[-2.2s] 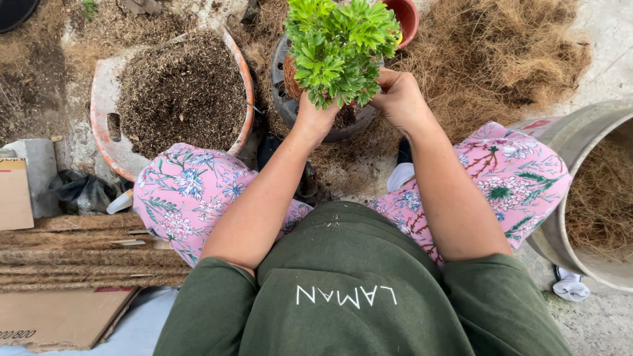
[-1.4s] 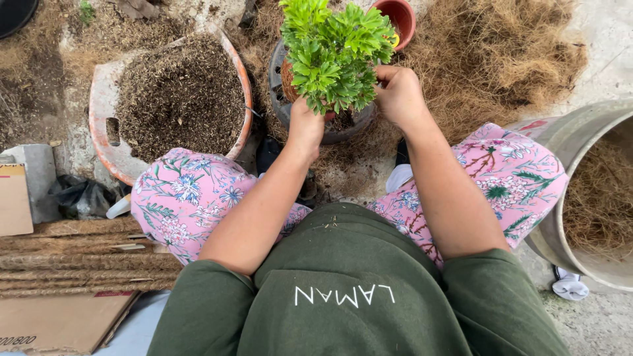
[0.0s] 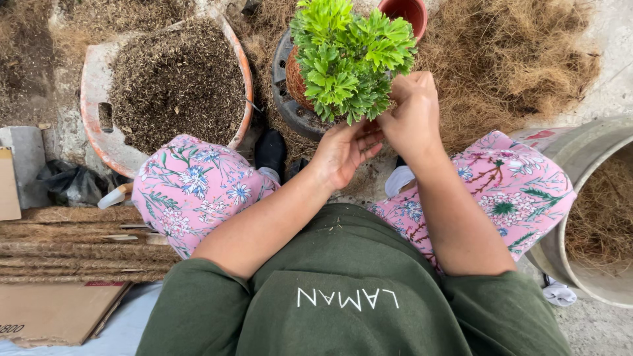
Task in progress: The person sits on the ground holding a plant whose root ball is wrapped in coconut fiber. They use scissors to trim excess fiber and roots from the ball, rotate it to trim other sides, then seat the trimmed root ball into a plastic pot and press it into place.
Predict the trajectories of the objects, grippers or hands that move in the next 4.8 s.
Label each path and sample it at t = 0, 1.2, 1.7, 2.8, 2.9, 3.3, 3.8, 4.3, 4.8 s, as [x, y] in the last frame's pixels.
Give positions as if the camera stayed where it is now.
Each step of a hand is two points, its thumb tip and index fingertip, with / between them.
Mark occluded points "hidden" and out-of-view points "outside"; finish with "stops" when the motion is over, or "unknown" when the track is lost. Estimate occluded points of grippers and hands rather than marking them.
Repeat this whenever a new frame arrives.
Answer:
leafy plant with coconut-fiber root ball: [338, 67] [339, 70] [342, 69] [350, 67] [346, 60] [321, 43] [329, 49] [331, 52] [332, 55]
left hand: [362, 115]/[372, 117] [332, 102]/[333, 107] [328, 110]/[328, 104] [327, 91]/[327, 94] [326, 85]/[328, 85] [321, 61]/[324, 62] [320, 84]/[323, 83] [320, 90]/[322, 89] [323, 91]/[326, 90]
right hand: [383, 108]/[385, 99] [356, 122]/[356, 111] [348, 117]/[353, 108] [338, 104]/[330, 95] [339, 101]/[332, 87] [327, 77]/[336, 73] [335, 89]/[340, 72] [336, 95]/[346, 76] [339, 104]/[345, 101]

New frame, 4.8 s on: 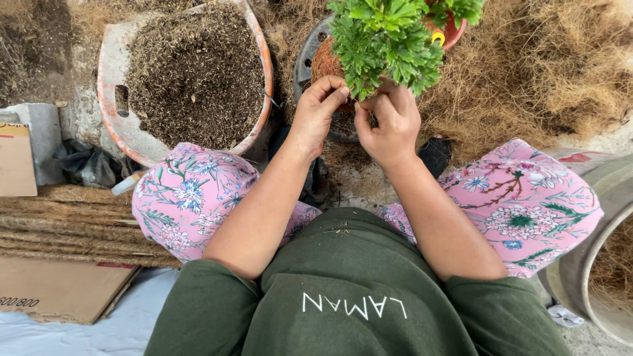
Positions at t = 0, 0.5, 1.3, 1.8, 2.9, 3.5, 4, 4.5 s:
right hand: [362, 106]/[369, 105] [359, 104]/[367, 91] [365, 93]/[366, 80] [366, 97]/[365, 83] [358, 95]/[361, 86] [368, 98]/[362, 90] [366, 94]/[362, 88] [367, 86]/[362, 77]

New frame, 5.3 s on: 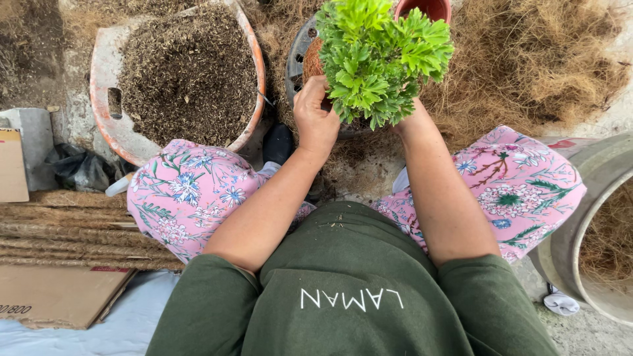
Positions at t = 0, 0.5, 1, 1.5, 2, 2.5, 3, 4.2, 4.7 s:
leafy plant with coconut-fiber root ball: [356, 64] [358, 66] [354, 68] [345, 65] [327, 44] [319, 33] [336, 55] [338, 52] [342, 50]
left hand: [341, 93]/[332, 85] [333, 101]/[329, 91] [318, 95]/[316, 84] [326, 87]/[315, 81] [329, 66]/[325, 66] [318, 66]/[314, 63] [316, 73]/[315, 74] [328, 71]/[324, 67] [344, 69]/[341, 70]
right hand: [371, 70]/[359, 70] [373, 58]/[358, 52] [374, 54]/[359, 43] [375, 50]/[349, 40] [340, 51]/[346, 45] [337, 46]/[341, 45] [390, 28]/[385, 25] [351, 137]/[353, 135] [323, 128]/[325, 127]

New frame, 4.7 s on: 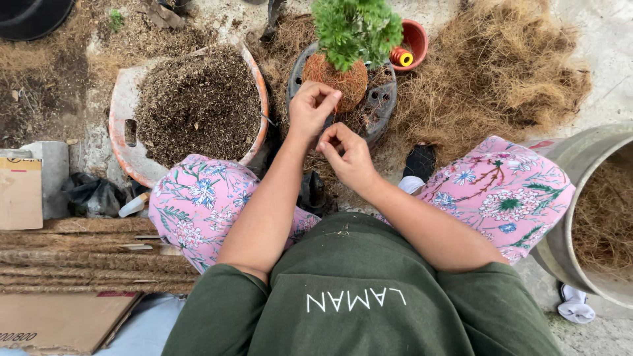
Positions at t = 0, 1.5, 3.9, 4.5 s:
left hand: [339, 91]/[337, 93] [338, 89]/[332, 91] outside [265, 99]/[263, 72]
right hand: [323, 144]/[324, 144] [329, 109]/[326, 117] [345, 96]/[354, 105] [343, 93]/[351, 99]

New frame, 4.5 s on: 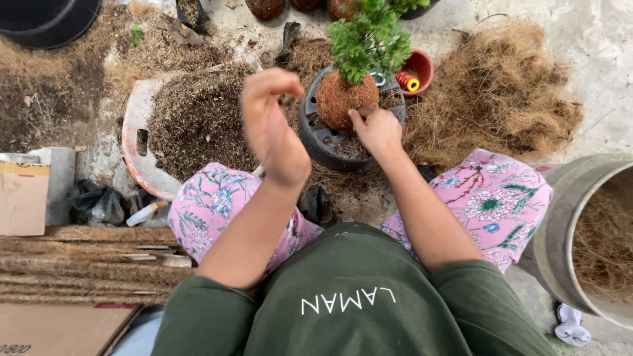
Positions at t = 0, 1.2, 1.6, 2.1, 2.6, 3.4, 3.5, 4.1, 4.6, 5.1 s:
leafy plant with coconut-fiber root ball: [348, 95] [337, 95] [337, 94] [338, 86] [340, 122] [347, 67] [348, 61] [346, 83] [335, 79] [349, 70]
left hand: [290, 116]/[289, 92] [349, 76]/[314, 70] [344, 71]/[312, 69] [328, 69]/[322, 55] [338, 123]/[334, 92] [349, 58]/[325, 50] [340, 49]/[324, 42] [329, 74]/[328, 46] [348, 83]/[323, 67] [321, 55]/[323, 43]
right hand: [350, 112]/[357, 118] [342, 147]/[337, 148] [328, 136]/[333, 150] [333, 125]/[334, 117] [362, 102]/[368, 106] [363, 93]/[365, 95] [347, 121]/[349, 124] [368, 63]/[360, 70] [364, 79]/[366, 81] [329, 117]/[322, 120]

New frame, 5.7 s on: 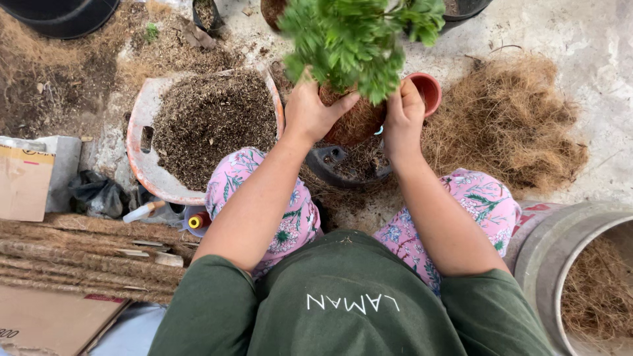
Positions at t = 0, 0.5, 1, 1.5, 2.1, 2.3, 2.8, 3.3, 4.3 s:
leafy plant with coconut-fiber root ball: [350, 109] [348, 78] [361, 98] [359, 101] [366, 100] [367, 94] [366, 98] [342, 113] [306, 125]
left hand: [357, 98]/[331, 70] [340, 79]/[333, 70] [357, 95]/[350, 73] [310, 69]/[339, 62] [322, 69]/[344, 66] [314, 64]/[324, 41] [332, 95]/[323, 35] [339, 100]/[334, 76] [287, 124]/[308, 78]
right hand: [392, 83]/[389, 100] [402, 74]/[402, 91] [408, 73]/[378, 64] [408, 73]/[371, 65] [415, 73]/[378, 65] [416, 68]/[380, 61] [414, 70]/[380, 64] [388, 84]/[364, 81] [388, 92]/[385, 105]

